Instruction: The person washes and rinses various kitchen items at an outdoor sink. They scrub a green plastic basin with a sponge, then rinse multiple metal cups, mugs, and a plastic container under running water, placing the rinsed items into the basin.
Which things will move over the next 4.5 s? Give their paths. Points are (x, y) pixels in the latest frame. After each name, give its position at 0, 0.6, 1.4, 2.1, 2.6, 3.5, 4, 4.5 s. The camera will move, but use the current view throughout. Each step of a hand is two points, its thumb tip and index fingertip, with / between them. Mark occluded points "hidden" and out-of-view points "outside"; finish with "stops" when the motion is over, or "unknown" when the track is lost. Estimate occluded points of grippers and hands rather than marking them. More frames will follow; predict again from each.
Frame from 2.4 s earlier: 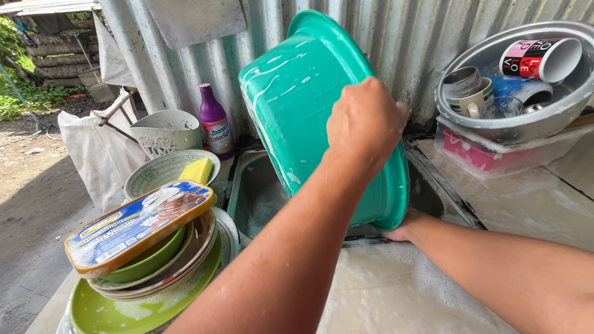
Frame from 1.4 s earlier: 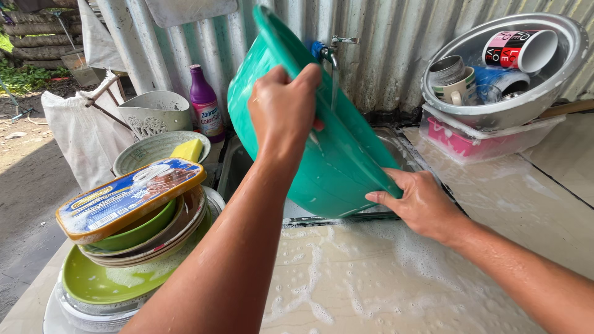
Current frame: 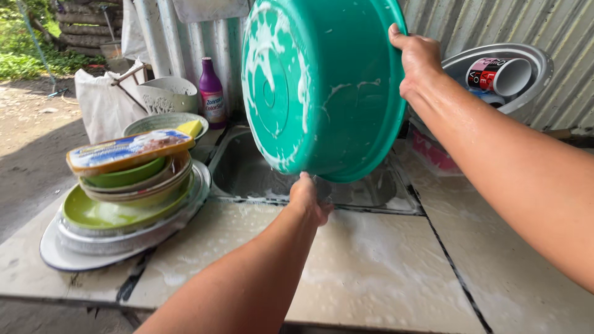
green plastic basin: (323, 83) (339, 116) (322, 159) (309, 148) (316, 145) (316, 127) (310, 130) (304, 133)
left hand: (305, 174)/(310, 183) (274, 200)/(283, 198) (251, 193)/(262, 201) (257, 174)/(272, 181) (248, 158)/(255, 160) (316, 123)/(313, 131) (284, 125)/(277, 127) (244, 138)/(253, 136)
right hand: (391, 27)/(389, 37) (468, 83)/(452, 80) (407, 203)/(388, 195) (399, 167)/(387, 166) (388, 180)/(381, 177) (394, 188)/(389, 182) (385, 182)/(380, 178) (387, 155)/(382, 157)

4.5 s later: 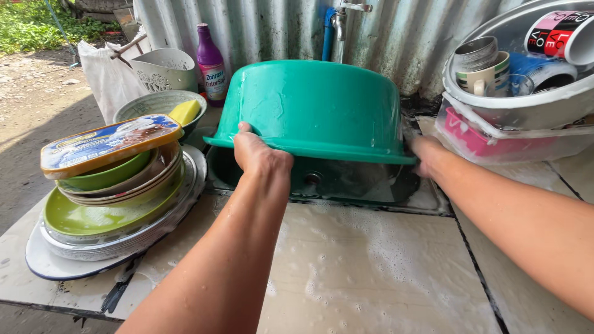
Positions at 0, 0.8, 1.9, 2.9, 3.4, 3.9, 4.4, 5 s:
green plastic basin: (311, 111) (264, 88) (356, 73) outside outside outside stops
left hand: (237, 120)/(250, 117) (178, 81)/(201, 83) outside outside outside outside (464, 211)/(457, 188) (493, 188)/(476, 168)
right hand: (407, 136)/(401, 138) (355, 95)/(333, 94) (488, 154)/(447, 198) unknown

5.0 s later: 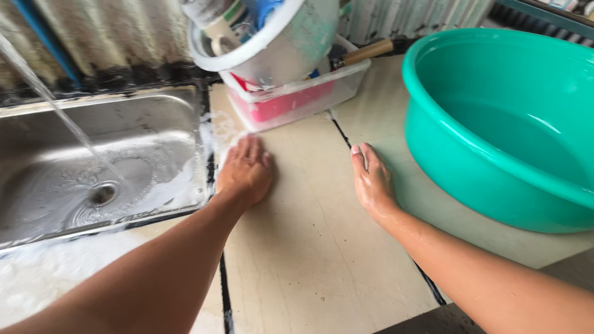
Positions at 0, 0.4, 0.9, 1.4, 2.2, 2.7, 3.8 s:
large metal bowl of mugs: (265, 37) (265, 37) (265, 37) (265, 37) (265, 37) (234, 1) (22, 111)
stack of steel cups: (204, 9) (204, 9) (204, 9) (204, 9) (204, 9) (204, 9) outside
left hand: (261, 153)/(248, 134) (308, 237)/(292, 208) (167, 231)/(159, 208) (103, 187)/(110, 188) (107, 91)/(112, 99) (207, 42)/(219, 52) (28, 144)/(55, 155)
right hand: (355, 150)/(364, 147) (311, 148)/(313, 146) (184, 154)/(192, 157) (178, 128)/(186, 132) (91, 79)/(81, 90) (215, 50)/(242, 62) (68, 75)/(104, 67)

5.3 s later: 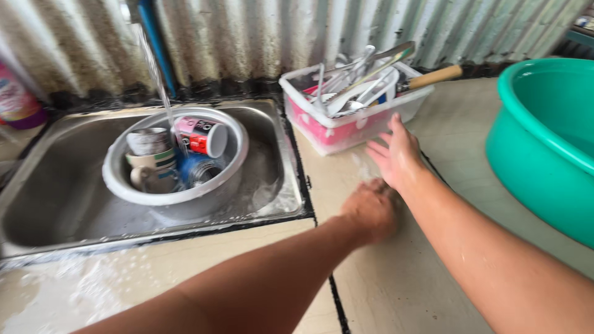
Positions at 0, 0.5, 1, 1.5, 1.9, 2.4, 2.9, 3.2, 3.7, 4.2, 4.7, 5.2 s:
green plastic basin: (552, 144) (552, 144) (552, 144) (552, 144) (552, 144) (552, 144) (552, 144) (552, 144) (581, 224) (309, 205) (201, 141) (201, 141)
clear plastic container of utensils: (353, 104) (350, 94) (219, 87) stops
steel cup: hidden hidden hidden hidden hidden hidden hidden hidden hidden hidden (157, 144) (154, 117)
left hand: (393, 203)/(389, 183) (402, 183)/(391, 160) (324, 160)/(312, 152) (193, 87)/(193, 95) (180, 103)/(176, 101) (194, 113)/(193, 100) (276, 148)/(286, 123) (477, 164)/(522, 129) (414, 174)/(429, 168) (249, 133)/(267, 118) (166, 125)/(172, 114) (156, 122)/(150, 106)
right hand: (396, 116)/(391, 123) (370, 102)/(364, 106) (377, 143)/(399, 129) (224, 114)/(219, 116) (179, 86)/(173, 90) (190, 87)/(202, 89) (295, 144)/(299, 103) (501, 185)/(569, 145) (451, 205)/(449, 192) (258, 155)/(270, 130) (198, 110)/(191, 112) (179, 101)/(175, 110)

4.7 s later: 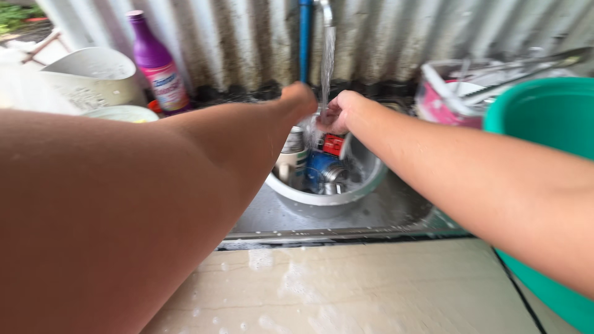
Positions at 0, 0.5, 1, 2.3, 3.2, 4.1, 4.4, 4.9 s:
steel cup: (295, 137) (305, 112) (324, 97) (325, 73) (329, 98) (336, 91) (328, 93) (338, 98)
left hand: (308, 120)/(310, 109) (310, 116)/(304, 101) (333, 95)/(322, 85) (342, 70)/(321, 54) (336, 78)/(317, 73) (333, 107)/(328, 103) (318, 124)/(324, 116) (324, 116)/(319, 106)
right hand: (330, 107)/(323, 109) (320, 97)/(315, 106) outside (346, 109)/(330, 118) (344, 100)/(329, 114) (335, 84)/(325, 90) (329, 78)/(318, 98) (345, 78)/(326, 100)

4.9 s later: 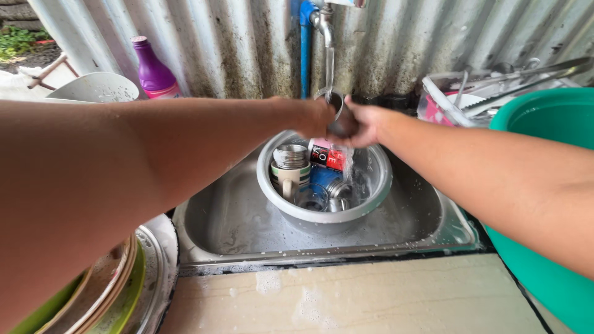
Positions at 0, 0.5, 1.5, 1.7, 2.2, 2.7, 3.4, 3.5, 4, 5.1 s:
steel cup: (339, 115) (334, 101) (570, 169) (534, 199) hidden hidden hidden hidden hidden hidden
steel cup: (291, 154) (291, 154) (291, 154) (291, 154) (284, 155) (331, 105) (331, 106) (338, 94) (340, 87) (381, 66)
stack of steel cups: (291, 161) (291, 161) (291, 161) (291, 161) (283, 159) (332, 142) (349, 181) (346, 180) (354, 177) (342, 177)
steel cup: hidden hidden hidden hidden hidden hidden (341, 162) (339, 161) (357, 149) (341, 116)
left hand: (325, 133)/(320, 123) (336, 75)/(331, 89) (547, 164)/(542, 158) (519, 150)/(521, 140) (292, 152)/(285, 149) (336, 108)/(322, 96) (328, 76)/(325, 81) (324, 66)/(326, 70) (330, 58)/(316, 65) (357, 34)/(353, 54)
right hand: (345, 95)/(327, 116) (346, 82)/(328, 95) (548, 200)/(543, 173) (532, 224)/(524, 182) (343, 135)/(345, 123) (308, 129)/(324, 100) (326, 164)/(336, 153) (327, 156)/(335, 149) (351, 148)/(348, 143) (351, 85)/(336, 87)

